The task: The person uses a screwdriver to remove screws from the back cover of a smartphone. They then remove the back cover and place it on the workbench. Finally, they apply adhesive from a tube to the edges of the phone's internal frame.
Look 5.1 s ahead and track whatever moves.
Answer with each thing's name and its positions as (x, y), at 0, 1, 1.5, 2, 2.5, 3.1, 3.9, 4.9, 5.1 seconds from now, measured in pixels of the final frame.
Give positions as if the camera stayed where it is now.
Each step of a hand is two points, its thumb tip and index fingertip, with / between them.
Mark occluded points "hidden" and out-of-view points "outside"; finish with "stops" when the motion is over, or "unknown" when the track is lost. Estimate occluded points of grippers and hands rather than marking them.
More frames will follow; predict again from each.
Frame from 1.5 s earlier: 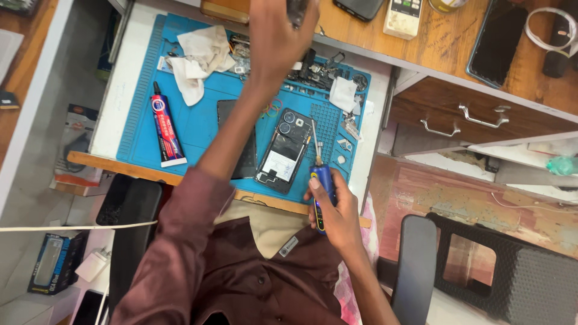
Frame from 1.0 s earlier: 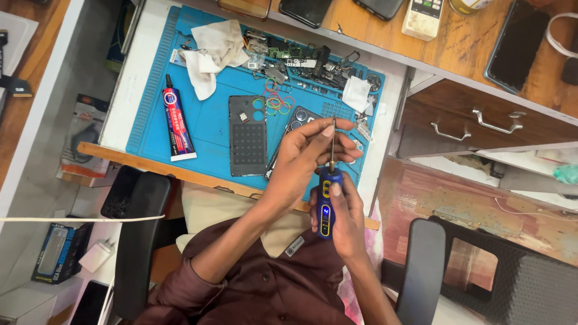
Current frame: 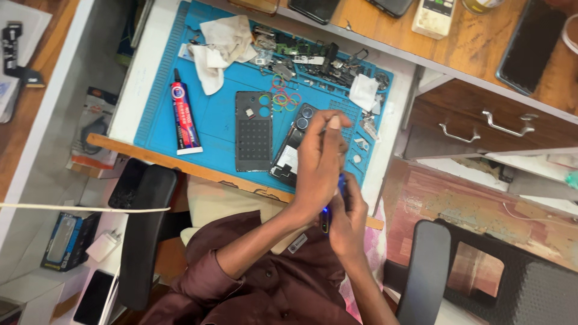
blue electric rotary tool: (334, 197) (349, 197) (372, 179) (360, 180) (360, 192) (344, 182) (200, 134) (211, 136) (214, 138)
small silver screwdriver: hidden hidden (338, 163) (338, 163) (338, 163) (338, 163) (332, 147) (302, 131) (334, 149)
left hand: (337, 123)/(349, 128) (374, 115)/(380, 119) (487, 187)/(474, 177) (440, 194)/(438, 185) (349, 157)/(357, 128) (251, 154)/(250, 126) (210, 106)/(213, 106) (214, 105)/(224, 114) (218, 107)/(227, 114)
right hand: (334, 188)/(329, 175) (353, 183)/(349, 172) (392, 174)/(368, 163) (374, 173)/(360, 167) (374, 173)/(357, 167) (343, 179)/(349, 153) (329, 144)/(334, 143) (293, 132)/(315, 107) (317, 153)/(353, 126)

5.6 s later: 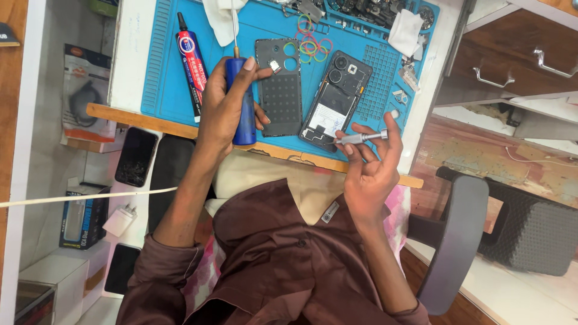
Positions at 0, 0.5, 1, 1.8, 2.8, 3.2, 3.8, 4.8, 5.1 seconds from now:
blue electric rotary tool: (241, 100) (241, 100) (239, 99) (236, 98) (245, 105) (315, 131) (364, 131) (343, 171) (312, 182)
dark gray phone back cover: (279, 88) (279, 88) (279, 88) (279, 88) (279, 88) (279, 88) (274, 86) (258, 58) (250, 49)
small silver screwdriver: (359, 138) (355, 138) (336, 143) (336, 142) (377, 126) (357, 112) hidden (352, 116) (352, 116)
left hand: (249, 61)/(251, 69) (249, 62)/(251, 70) (249, 59)/(252, 69) (249, 56)/(251, 65) (254, 65)/(264, 73) (312, 103)/(319, 86) (284, 102)/(251, 27) (220, 26)/(258, 18) (238, 46)/outside
right hand: (352, 145)/(389, 113) (351, 146)/(381, 116) (339, 154)/(333, 141) (350, 147)/(343, 130) (376, 121)/(401, 96) (346, 128)/(350, 99) (347, 129)/(345, 110) (335, 160)/(327, 135) (303, 171)/(289, 153)

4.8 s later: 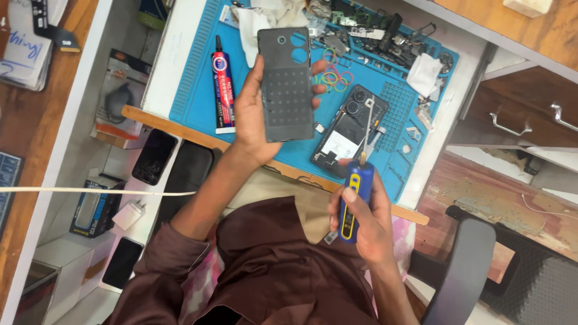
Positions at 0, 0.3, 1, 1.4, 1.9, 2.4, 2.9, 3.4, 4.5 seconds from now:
blue electric rotary tool: (354, 200) (324, 207) (310, 201) (312, 200) (314, 199) (322, 199) (328, 199) (333, 194) (356, 183)
dark gray phone back cover: (286, 85) (277, 77) (277, 91) (272, 90) (272, 91) (269, 90) (266, 88) (273, 92) (275, 91)
left hand: (258, 58)/(293, 53) (273, 78)/(277, 37) (256, 85)/(281, 49) (252, 86)/(285, 47) (249, 82)/(294, 46) (239, 78)/(299, 46) (237, 70)/(307, 55) (247, 73)/(278, 53) (258, 64)/(290, 68)
right hand: (348, 189)/(343, 164) (316, 197)/(304, 176) (301, 194)/(297, 178) (302, 194)/(299, 178) (304, 193)/(301, 176) (313, 190)/(309, 174) (319, 189)/(317, 170) (325, 184)/(321, 167) (343, 184)/(345, 164)

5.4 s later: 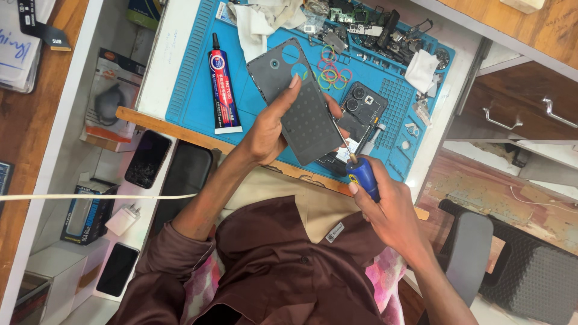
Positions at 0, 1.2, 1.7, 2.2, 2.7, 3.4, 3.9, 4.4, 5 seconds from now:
blue electric rotary tool: (364, 181) (369, 181) (368, 180) (369, 176) (370, 177) stops
dark gray phone back cover: (295, 101) (308, 122) (309, 126) (316, 136) (318, 143) (316, 149) (317, 157) (323, 154) (321, 151)
left hand: (293, 76)/(334, 107) (322, 108)/(343, 91) (322, 109)/(347, 113) (330, 125)/(357, 123) (330, 138)/(356, 97) (328, 149)/(360, 103) (332, 158)/(361, 121) (337, 153)/(366, 112) (333, 148)/(358, 116)
right hand: (351, 184)/(356, 163) (356, 186)/(358, 162) (356, 183)/(358, 164) (357, 180)/(362, 160) (358, 181)/(363, 158) (364, 177)/(370, 155) (358, 181)/(362, 150) (361, 180)/(365, 157) (362, 177)/(365, 158)

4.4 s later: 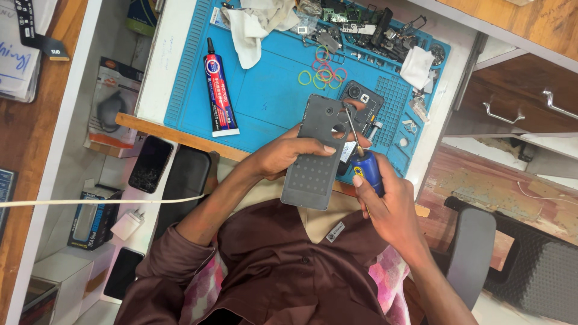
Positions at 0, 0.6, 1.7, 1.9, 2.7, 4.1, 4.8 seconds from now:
blue electric rotary tool: (367, 175) (369, 174) (412, 172) (409, 177) (347, 185) (359, 178) (361, 176)
dark gray phone back cover: (316, 153) (315, 150) (340, 160) (353, 125) (279, 76) (287, 77) (297, 80)
left hand: (329, 151)/(357, 109) (326, 146)/(350, 114) (321, 141)/(358, 138) (347, 193)/(363, 138) (285, 90)/(309, 80) (292, 92)/(316, 78) (300, 95)/(330, 88)
right hand: (356, 177)/(359, 154) (357, 174)/(360, 155) (398, 164)/(418, 138) (401, 165)/(414, 146) (332, 191)/(332, 165) (346, 184)/(347, 159) (346, 181)/(352, 155)

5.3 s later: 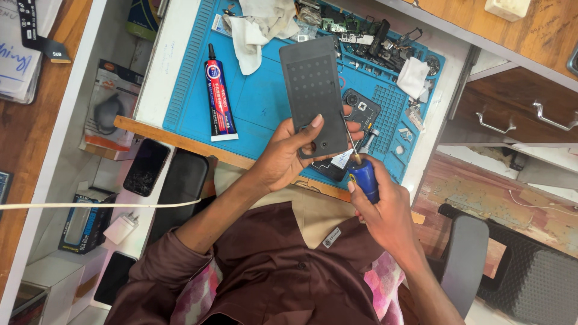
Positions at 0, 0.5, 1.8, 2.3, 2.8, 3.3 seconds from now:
blue electric rotary tool: (365, 182) (371, 180) (383, 223) (383, 228) (399, 222) hidden
left hand: (318, 116)/(345, 109) (325, 124)/(350, 116) (408, 169)/(420, 169) (410, 156)/(407, 177) (421, 156)/(429, 169) (413, 171)/(416, 181)
right hand: (350, 184)/(356, 159) (355, 181)/(364, 154) (402, 189)/(376, 189) (389, 198)/(370, 191) (403, 188)/(386, 182) (401, 200)/(391, 186)

